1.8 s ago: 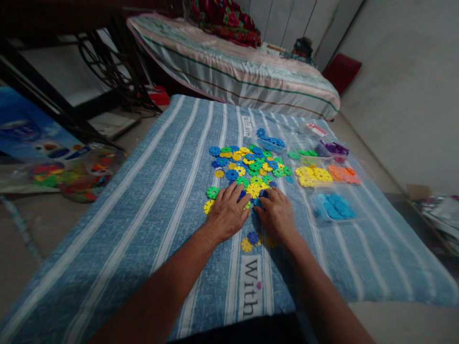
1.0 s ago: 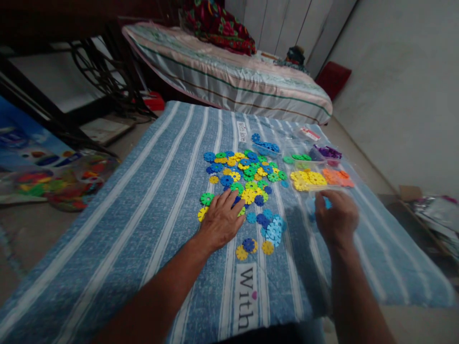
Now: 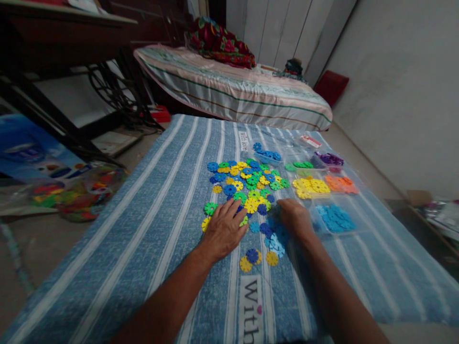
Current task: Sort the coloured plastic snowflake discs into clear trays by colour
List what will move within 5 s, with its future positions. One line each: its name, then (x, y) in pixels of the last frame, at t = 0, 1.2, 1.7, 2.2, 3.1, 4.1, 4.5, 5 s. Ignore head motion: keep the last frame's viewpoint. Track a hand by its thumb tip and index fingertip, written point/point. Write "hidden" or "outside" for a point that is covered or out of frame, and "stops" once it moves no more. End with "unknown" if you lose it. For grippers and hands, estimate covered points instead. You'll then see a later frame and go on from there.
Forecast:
light blue snowflake disc: (271, 223) (272, 221) (330, 214) hidden hidden hidden hidden hidden
light blue snowflake disc: (255, 227) (255, 227) (255, 227) (255, 226) (343, 215) hidden hidden hidden
light blue snowflake disc: hidden hidden hidden hidden hidden (282, 235) (286, 236) (290, 243)
left hand: (245, 224)/(247, 212) (245, 223)/(247, 212) (245, 224)/(247, 212) (245, 224)/(247, 210) (245, 223)/(247, 212) (264, 242)/(270, 233) (262, 237)/(263, 224) (260, 234)/(261, 221)
right hand: (287, 208)/(276, 207) (275, 224)/(273, 223) (318, 208)/(318, 211) (258, 232)/(256, 226) (330, 206)/(326, 206) (283, 241)/(279, 233) (284, 239)/(283, 229) (289, 239)/(291, 241)

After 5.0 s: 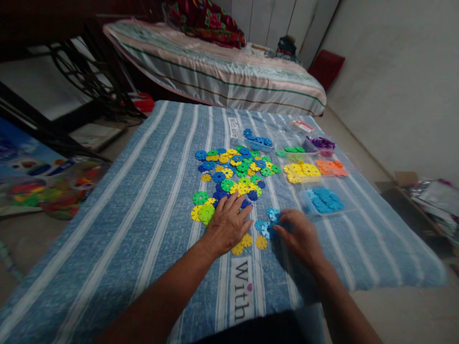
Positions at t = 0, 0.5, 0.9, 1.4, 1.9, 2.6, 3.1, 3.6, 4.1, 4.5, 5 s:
light blue snowflake disc: (278, 226) (309, 205) hidden hidden hidden hidden hidden hidden hidden hidden hidden
light blue snowflake disc: (273, 214) (273, 214) (273, 214) (273, 213) (282, 219) stops
light blue snowflake disc: (260, 226) (260, 226) (260, 226) (260, 226) (260, 226) (260, 226) (259, 221) (329, 204) hidden hidden hidden
light blue snowflake disc: (268, 229) (268, 229) (268, 229) (268, 229) (268, 229) (268, 228) (269, 227) (274, 228) (274, 228) (274, 227) (332, 202)
right hand: (277, 224)/(279, 225) (304, 204)/(302, 201) (275, 217)/(276, 213) (271, 215)/(270, 211) (289, 207)/(288, 209) (261, 229)/(259, 222) (261, 223)/(257, 224) (313, 199)/(312, 199) (275, 228)/(272, 220) (273, 228)/(272, 227) (323, 198)/(324, 197)

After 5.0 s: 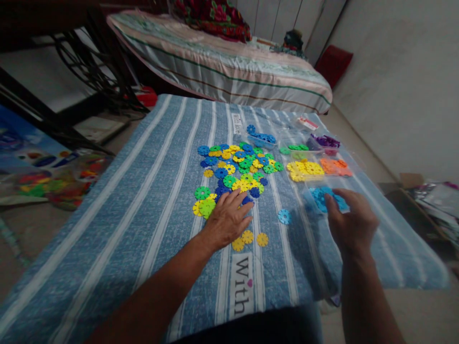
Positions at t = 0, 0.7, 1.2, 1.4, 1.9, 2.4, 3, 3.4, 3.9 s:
light blue snowflake disc: (284, 217) (282, 210) (315, 204) hidden hidden hidden hidden hidden hidden
yellow snowflake disc: (263, 239) (263, 239) (263, 239) (263, 239) (261, 235) (258, 219) (286, 186) hidden hidden
yellow snowflake disc: (247, 237) (247, 237) (247, 237) (247, 237) (247, 237) (247, 237) (247, 237) (245, 238) (251, 228)
right hand: (326, 196)/(327, 196) (285, 215)/(282, 221) (315, 199)/(310, 205) (337, 191)/(334, 191) (262, 240)/(259, 234) (262, 220)/(260, 227) (289, 187)/(286, 193) (250, 236)/(248, 233) (257, 227)/(254, 234)

